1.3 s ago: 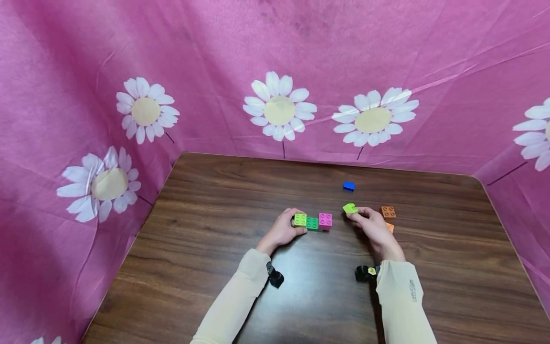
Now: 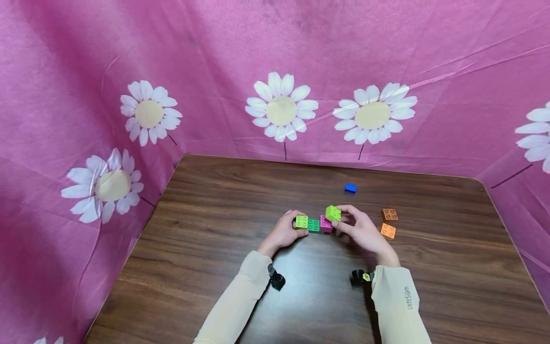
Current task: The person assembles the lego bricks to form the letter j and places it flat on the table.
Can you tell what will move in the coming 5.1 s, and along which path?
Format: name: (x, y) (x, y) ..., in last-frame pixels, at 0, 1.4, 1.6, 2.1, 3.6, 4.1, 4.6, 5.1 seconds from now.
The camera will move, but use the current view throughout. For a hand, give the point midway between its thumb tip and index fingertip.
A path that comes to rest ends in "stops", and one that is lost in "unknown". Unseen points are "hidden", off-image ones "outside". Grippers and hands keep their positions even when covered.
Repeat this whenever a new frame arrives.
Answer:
right hand: (341, 218) (336, 215) (336, 215) (335, 217) (334, 218) (333, 218) (336, 217) (352, 213)

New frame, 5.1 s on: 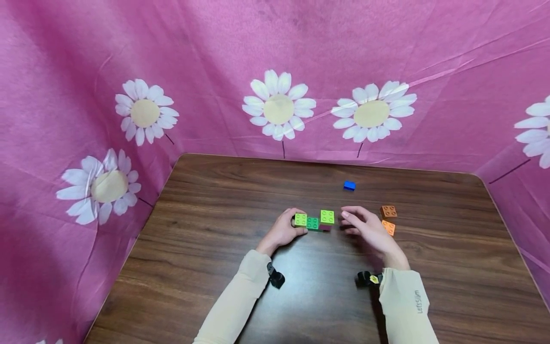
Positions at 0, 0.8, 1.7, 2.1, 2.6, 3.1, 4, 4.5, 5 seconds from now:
right hand: (350, 212) (412, 215) (393, 229) (394, 231) (394, 231) (394, 230) (395, 229) (395, 227) (389, 222)

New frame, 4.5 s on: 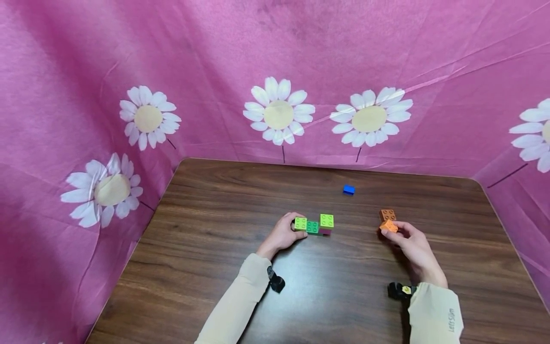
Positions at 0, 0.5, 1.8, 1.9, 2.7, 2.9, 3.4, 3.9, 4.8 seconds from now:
orange lego brick: (388, 226) (383, 221) (334, 215) (332, 215) (327, 217) stops
right hand: (394, 229) (388, 224) (338, 218) (336, 218) stops

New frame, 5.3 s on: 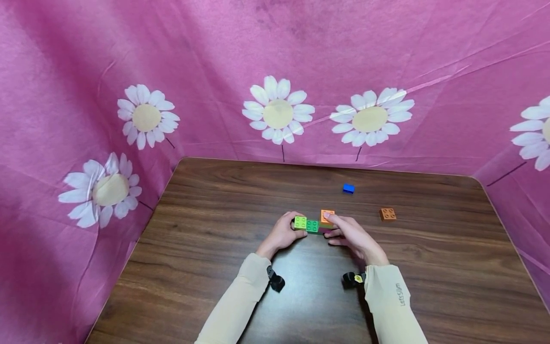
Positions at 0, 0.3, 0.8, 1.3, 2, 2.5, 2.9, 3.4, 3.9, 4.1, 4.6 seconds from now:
brown lego brick: (388, 214) (388, 214) (388, 214) (388, 214) (387, 215) (383, 218) (382, 218) (381, 217) (378, 216) (373, 215) (356, 207)
right hand: (332, 219) (336, 218) (355, 213) (395, 210) (396, 219) (392, 222) (391, 223) (390, 222) (385, 219) (383, 219) (363, 214)

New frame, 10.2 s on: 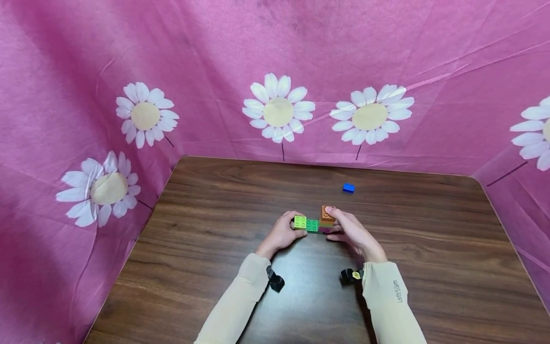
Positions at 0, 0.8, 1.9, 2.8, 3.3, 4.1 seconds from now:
lime green lego brick: (326, 226) (326, 226) (326, 226) (328, 228) (332, 228) (337, 226)
orange lego brick: (327, 222) (327, 222) (327, 222) (330, 224) (334, 225) (339, 221)
brown lego brick: (328, 213) (328, 213) (328, 213) (331, 216) (334, 216) (339, 211)
lime, green and pink lego assembly: (312, 226) (312, 226) (312, 225) (315, 227) (318, 228) (323, 228)
right hand: (333, 213) (332, 214) (357, 202) (359, 197) (352, 210) (344, 226)

